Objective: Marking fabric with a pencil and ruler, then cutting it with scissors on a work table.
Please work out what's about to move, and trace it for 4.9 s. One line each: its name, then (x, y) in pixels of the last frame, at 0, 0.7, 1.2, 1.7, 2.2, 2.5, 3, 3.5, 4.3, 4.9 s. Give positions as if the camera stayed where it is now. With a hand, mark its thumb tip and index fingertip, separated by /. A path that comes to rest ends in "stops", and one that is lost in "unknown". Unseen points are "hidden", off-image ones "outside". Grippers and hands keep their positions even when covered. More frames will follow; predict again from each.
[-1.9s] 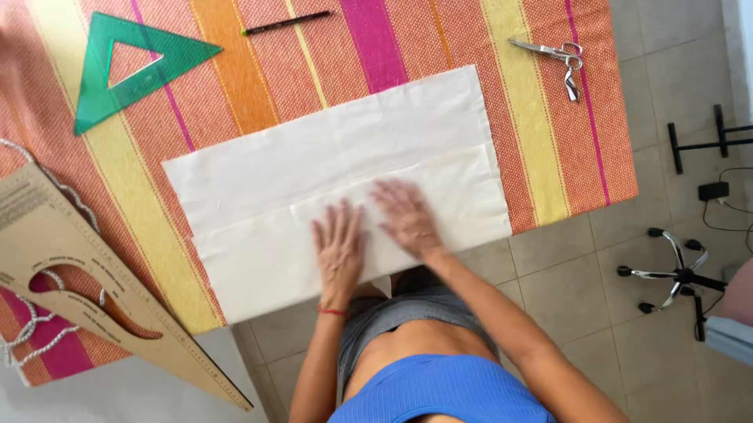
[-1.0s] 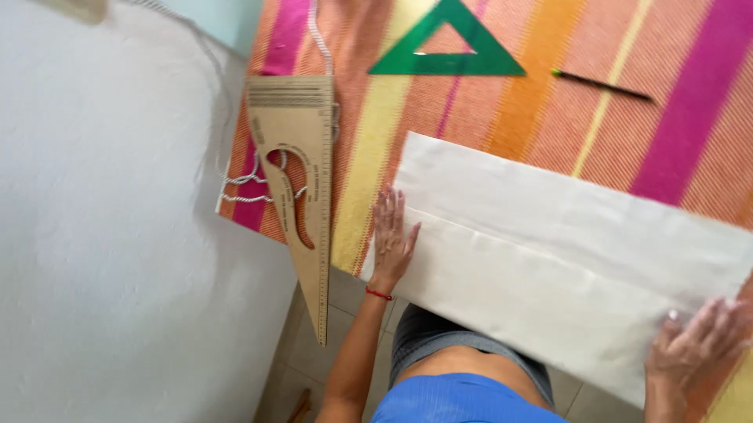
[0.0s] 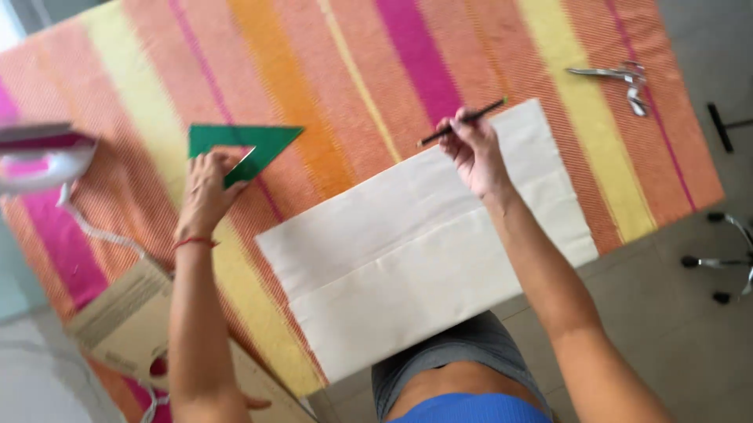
green triangular set square: (232, 152) (348, 127) (531, 144) (539, 130) (514, 134) (475, 147) (486, 134) (353, 273) (295, 262) (303, 258)
black pencil with green end: (462, 122) (668, 226) (623, 195) (592, 192) (581, 193) (541, 208) (547, 170) (325, 254) (265, 261) (270, 225)
left hand: (250, 186)/(230, 159) (357, 163)/(370, 151) (532, 161)/(538, 161) (544, 169)/(545, 136) (516, 171)/(500, 128) (460, 150)/(440, 123) (480, 137)/(451, 133) (372, 286)/(366, 287) (355, 274)/(323, 273) (353, 273)/(323, 272)
right hand: (454, 122)/(459, 118) (646, 218)/(655, 220) (606, 184)/(600, 185) (573, 187)/(573, 181) (568, 191)/(555, 176) (526, 210)/(518, 190) (514, 186)/(528, 150) (336, 260)/(306, 278) (277, 255)/(265, 276) (288, 237)/(265, 234)

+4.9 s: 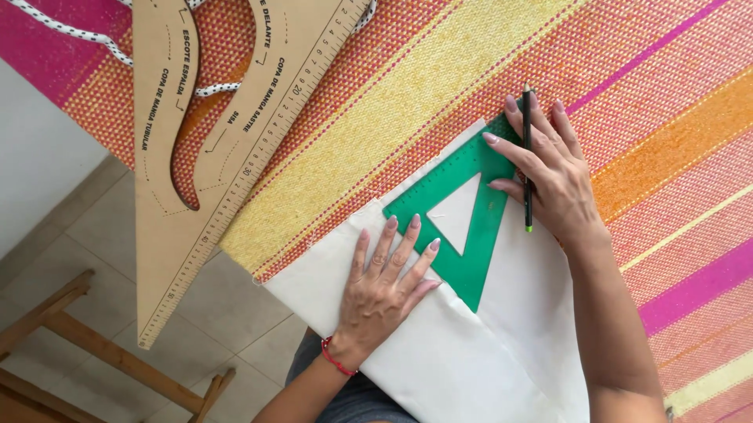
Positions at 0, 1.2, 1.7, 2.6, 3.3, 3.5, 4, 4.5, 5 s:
green triangular set square: (459, 211) (464, 209) (461, 209) (461, 210) (470, 216) (494, 204) (538, 331) (530, 300) (531, 303)
black pencil with green end: (527, 159) (582, 77) (565, 74) (605, 101) (556, 104) (597, 118) (637, 275) (608, 240) (668, 261)
left hand: (441, 280)/(437, 241) (442, 275)/(440, 242) (442, 276)/(440, 240) (442, 275)/(441, 242) (443, 273)/(447, 239) (459, 283)/(460, 244) (480, 406)/(512, 403) (489, 354)/(503, 329) (489, 351)/(504, 327)
right hand: (491, 180)/(488, 137) (518, 80)/(493, 99) (497, 97)/(494, 118) (538, 83)/(516, 99) (526, 95)/(553, 81) (569, 81)/(597, 78) (614, 238)/(636, 241) (580, 212)/(604, 212) (644, 234)/(629, 195)

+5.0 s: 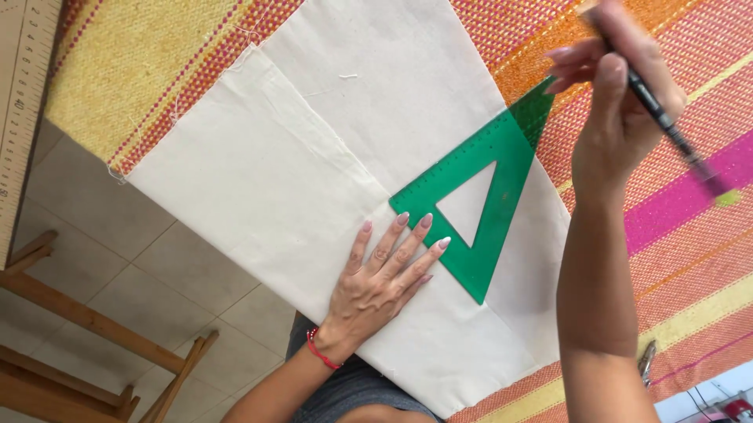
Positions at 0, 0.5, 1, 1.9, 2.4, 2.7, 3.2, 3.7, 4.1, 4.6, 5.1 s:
green triangular set square: (473, 197) (471, 203) (470, 203) (502, 219) (534, 261) (547, 262) (540, 292) (545, 284) (536, 280) (535, 285) (531, 285)
black pencil with green end: (651, 103) (587, 44) (572, 50) (572, 167) (626, 214) (663, 200) (628, 236) (635, 219) (658, 227) (657, 211) (638, 195)
left hand: (431, 271)/(447, 239) (431, 275)/(447, 241) (431, 274)/(447, 242) (450, 295)/(472, 268) (476, 326)/(497, 302) (457, 322)/(468, 297) (450, 339)/(477, 321) (474, 335)/(493, 309) stops
right hand: (618, 58)/(601, 13) (515, 72)/(500, 107) (513, 87)/(499, 110) (553, 152)/(546, 115) (600, 188)/(624, 176) (623, 171)/(667, 168) (597, 209)/(631, 213) (595, 194)/(635, 202) (639, 198)/(655, 195) (589, 208)/(572, 215) (580, 206)/(571, 224)

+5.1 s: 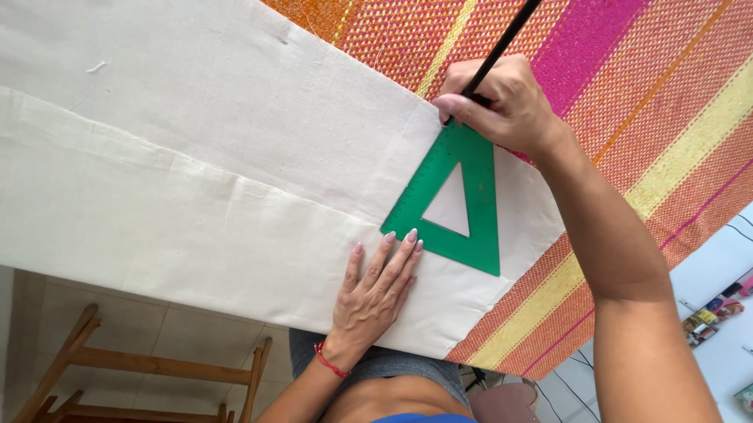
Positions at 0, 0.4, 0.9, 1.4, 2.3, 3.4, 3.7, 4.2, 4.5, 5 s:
green triangular set square: (454, 201) (455, 200) (455, 200) (457, 200) (540, 242) (530, 238) (529, 236) (531, 237) (529, 237) (547, 252)
black pencil with green end: (494, 54) (480, 66) (564, 67) (502, 107) (608, 182) (575, 151) (573, 151) (563, 157) (564, 158) (609, 187)
left hand: (412, 275)/(422, 244) (413, 276)/(423, 244) (413, 275)/(422, 244) (411, 277)/(421, 245) (494, 308)/(502, 279) (497, 307)/(504, 280) (496, 306)/(503, 279) (496, 306)/(504, 279) stops
right hand: (435, 96)/(445, 120) (426, 113)/(440, 123) (476, 65)/(454, 73) (473, 73)/(493, 62) (576, 144)/(596, 144) (535, 178)/(531, 187) (530, 184)/(530, 189) (524, 185)/(530, 186) (525, 186)/(527, 185) (595, 154)/(603, 145)

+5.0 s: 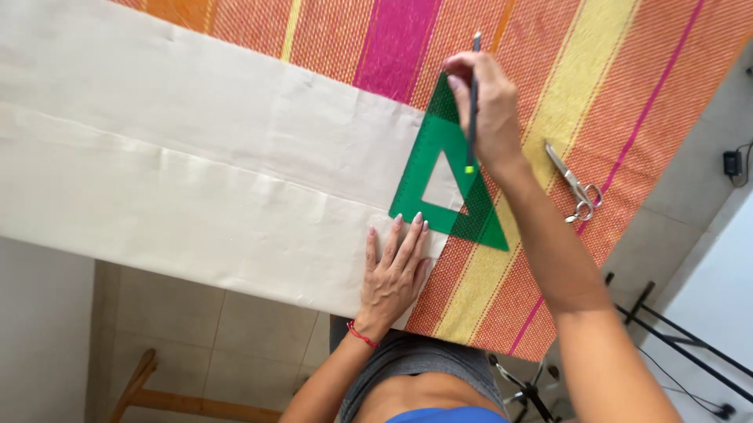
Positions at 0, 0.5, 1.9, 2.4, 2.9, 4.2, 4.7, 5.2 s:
green triangular set square: (446, 182) (475, 198) (499, 202) (497, 202) (498, 199) (506, 190) (384, 162) (392, 156)
black pencil with green end: (473, 103) (485, 102) (596, 107) (498, 108) (497, 107) (533, 205) (407, 181) (451, 209)
left hand: (428, 257)/(426, 226) (435, 268)/(450, 242) (467, 275)/(474, 247) (467, 274)/(474, 246) (468, 274)/(474, 246) (416, 270)/(425, 238) (334, 191)/(350, 146) (360, 187)/(366, 138)
right hand: (449, 76)/(448, 65) (468, 94)/(480, 86) (546, 84)/(524, 90) (473, 129)/(477, 139) (470, 135)/(471, 134) (523, 207)/(540, 192) (406, 170)/(407, 163) (447, 185)/(456, 184)

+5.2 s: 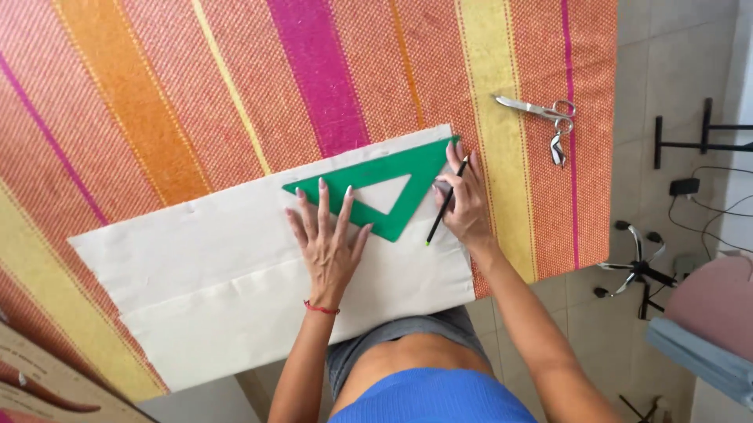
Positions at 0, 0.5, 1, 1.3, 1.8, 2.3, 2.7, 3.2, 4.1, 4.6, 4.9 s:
green triangular set square: (380, 190) (380, 191) (378, 190) (378, 191) (376, 190) (376, 189) (375, 190) (371, 191) (323, 207) stops
black pencil with green end: (447, 201) (444, 201) (446, 198) (477, 192) (497, 129) (510, 132) (463, 144) (382, 175) (443, 129) stops
left hand: (372, 224)/(354, 191) (370, 222)/(347, 188) (370, 222)/(349, 187) (369, 222)/(349, 188) (368, 220)/(347, 186) (368, 220)/(347, 186) (369, 220)/(347, 187) (366, 221)/(343, 189) (320, 235)/(290, 205) stops
right hand: (433, 186)/(440, 180) (430, 185)/(437, 181) (431, 185)/(438, 181) (467, 173)/(464, 161) (467, 120)/(457, 134) (479, 122)/(468, 133) (430, 136)/(429, 145) (349, 172)/(342, 169) (427, 121)/(421, 139) stops

